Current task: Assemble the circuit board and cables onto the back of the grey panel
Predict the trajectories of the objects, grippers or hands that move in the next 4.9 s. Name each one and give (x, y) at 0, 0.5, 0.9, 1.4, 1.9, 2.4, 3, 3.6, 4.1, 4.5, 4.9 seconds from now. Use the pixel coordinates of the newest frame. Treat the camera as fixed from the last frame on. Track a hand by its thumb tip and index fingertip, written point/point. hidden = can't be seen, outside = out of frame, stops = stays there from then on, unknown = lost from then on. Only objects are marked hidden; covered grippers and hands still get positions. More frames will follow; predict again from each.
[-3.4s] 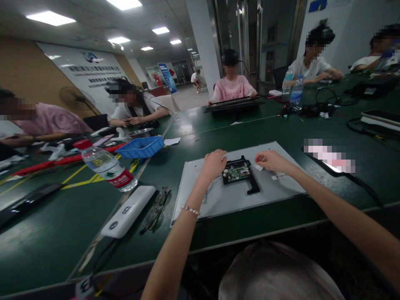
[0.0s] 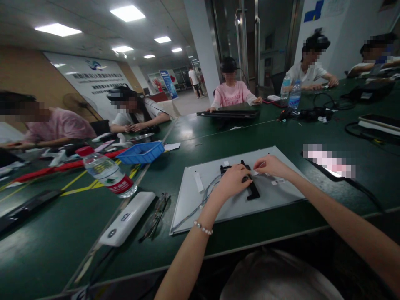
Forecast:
left hand: (251, 181)/(253, 177) (252, 181)/(254, 177) (249, 179)/(252, 176) (233, 164)/(236, 162) (227, 162)/(231, 162) (227, 164)/(228, 159) (224, 159)/(223, 155) (227, 162)/(226, 157) (226, 161)/(227, 156) (229, 162)/(230, 158) (224, 159)/(227, 158)
right hand: (258, 171)/(255, 171) (257, 171)/(254, 171) (257, 172)/(255, 172) (257, 170)/(255, 171) (257, 171)/(255, 171) (257, 171)/(255, 171) (321, 158)/(323, 151) (288, 177)/(283, 167) (248, 168)/(244, 166) (252, 162)/(246, 162) (254, 161)/(249, 160)

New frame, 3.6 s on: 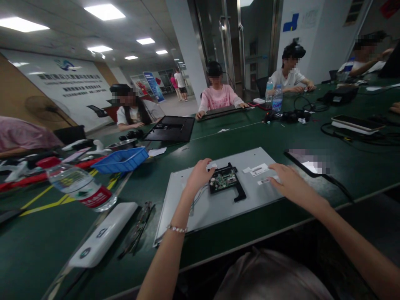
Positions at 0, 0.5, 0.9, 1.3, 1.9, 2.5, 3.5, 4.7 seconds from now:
left hand: (214, 167)/(213, 162) (214, 166)/(215, 161) (216, 167)/(218, 162) (212, 164)/(214, 163) (226, 164)/(227, 162) (217, 165)/(220, 164) (220, 195)/(212, 167) (221, 196)/(212, 167)
right hand: (272, 178)/(267, 169) (233, 172)/(230, 170) (238, 166)/(233, 166) (240, 165)/(235, 164) (231, 170)/(224, 165) (231, 167)/(229, 168) (242, 166)/(242, 168) (215, 170)/(213, 171)

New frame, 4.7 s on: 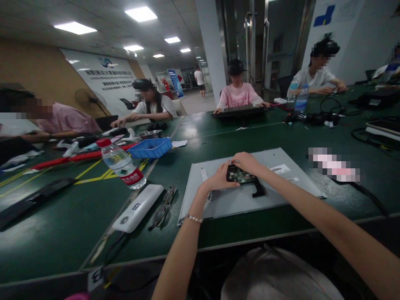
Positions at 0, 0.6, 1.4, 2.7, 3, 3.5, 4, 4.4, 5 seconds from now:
short white ribbon cable: hidden hidden (264, 167) (256, 172) (256, 172) (257, 173) stops
left hand: (239, 186)/(232, 159) (239, 187)/(230, 161) (239, 185)/(231, 160) (252, 183)/(256, 169) (251, 182)/(256, 170) (251, 182)/(256, 172) (251, 182)/(256, 172) (250, 183)/(255, 172) (252, 182)/(258, 174)
right hand: (233, 162)/(232, 164) (248, 161)/(245, 160) (266, 167)/(265, 168) (256, 171)/(255, 171) (256, 170)/(255, 170) (257, 171)/(255, 170) (260, 170)/(258, 170) stops

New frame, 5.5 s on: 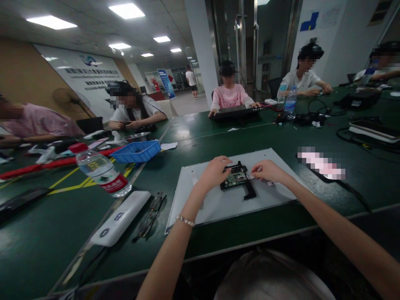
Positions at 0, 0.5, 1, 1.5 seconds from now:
left hand: (231, 169)/(234, 164) (222, 166)/(222, 168) (223, 165)/(223, 167) (223, 165)/(224, 162)

